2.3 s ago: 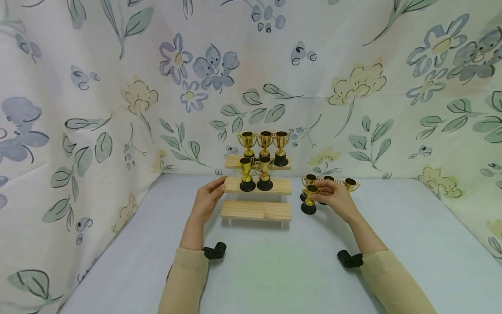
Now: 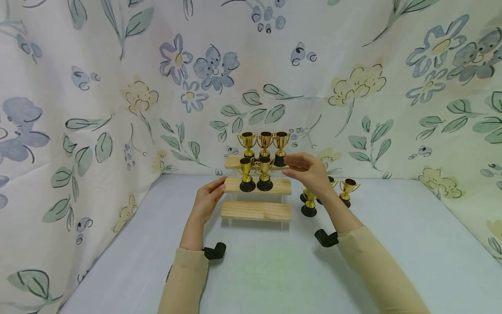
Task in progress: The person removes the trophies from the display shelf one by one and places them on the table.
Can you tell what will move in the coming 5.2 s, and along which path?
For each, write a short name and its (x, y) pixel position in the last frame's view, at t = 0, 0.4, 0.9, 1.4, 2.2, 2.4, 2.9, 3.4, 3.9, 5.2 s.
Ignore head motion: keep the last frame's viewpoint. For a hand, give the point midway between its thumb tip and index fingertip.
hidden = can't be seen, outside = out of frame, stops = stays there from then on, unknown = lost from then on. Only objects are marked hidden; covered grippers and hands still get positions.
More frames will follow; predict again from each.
small rose-gold trophy: (265, 174) (265, 174) (265, 174) (266, 174) (284, 173) (291, 172) (309, 169) (327, 170) (337, 175) (331, 198)
right hand: (284, 164) (271, 160) (264, 162) (264, 162) (287, 160) (294, 160) (314, 157) (333, 159) (343, 163) (336, 187)

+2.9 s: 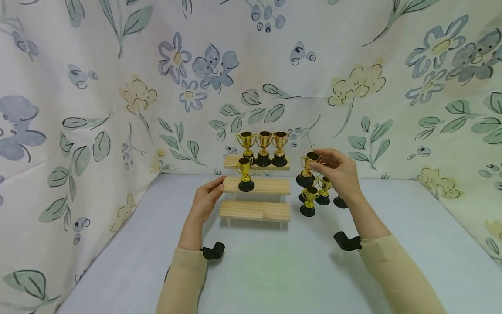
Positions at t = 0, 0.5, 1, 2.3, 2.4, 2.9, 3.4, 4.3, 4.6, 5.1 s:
small rose-gold trophy: (308, 169) (326, 170) (336, 176) (330, 198) (330, 198) (329, 202) stops
right hand: (313, 157) (332, 159) (342, 164) (335, 187) (335, 188) (333, 191) (332, 193) (332, 193) (331, 190) (333, 176)

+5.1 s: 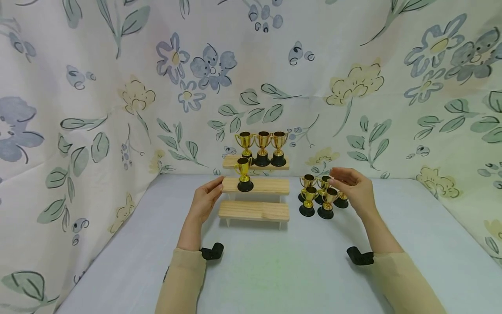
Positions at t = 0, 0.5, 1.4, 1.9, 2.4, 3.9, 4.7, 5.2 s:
small gold trophy: (244, 174) (244, 174) (244, 174) (244, 174) (244, 175) (263, 176) (289, 178) (316, 175)
right hand: (332, 175) (298, 167) (254, 167) (247, 164) (245, 164) (265, 166) (294, 169) (322, 167)

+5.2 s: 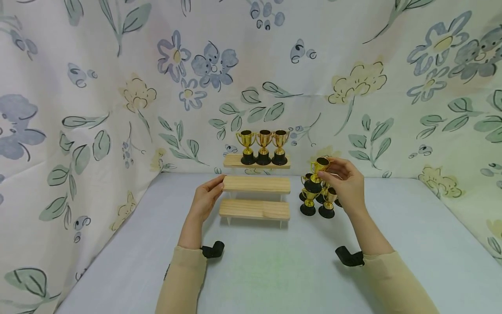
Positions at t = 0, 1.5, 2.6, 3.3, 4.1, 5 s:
small gold trophy: (317, 174) (357, 186) (348, 201) (347, 204) (346, 205) (349, 202)
right hand: (323, 166) (367, 178) (357, 195) (355, 199) (354, 196) (365, 170)

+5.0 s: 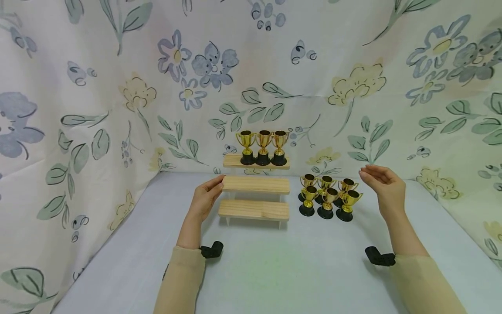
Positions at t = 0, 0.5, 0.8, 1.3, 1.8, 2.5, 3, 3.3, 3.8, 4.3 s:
small pale gold trophy: (279, 147) (279, 147) (279, 147) (279, 147) (279, 147) (282, 149) (288, 150) (295, 152) (304, 165) (311, 181)
right hand: (364, 171) (327, 146) (308, 139) (294, 133) (288, 130) (290, 133) (298, 134) (306, 137) (318, 150) (324, 166)

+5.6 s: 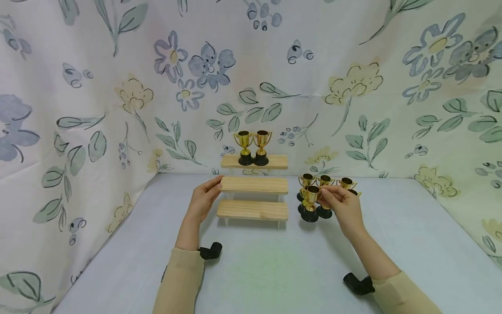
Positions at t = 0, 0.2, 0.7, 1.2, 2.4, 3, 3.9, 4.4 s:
small pale gold trophy: (311, 203) (310, 206) (309, 209) (308, 213) stops
right hand: (321, 191) (320, 192) (318, 196) (316, 200) (319, 202) (320, 194) (305, 151) (282, 135)

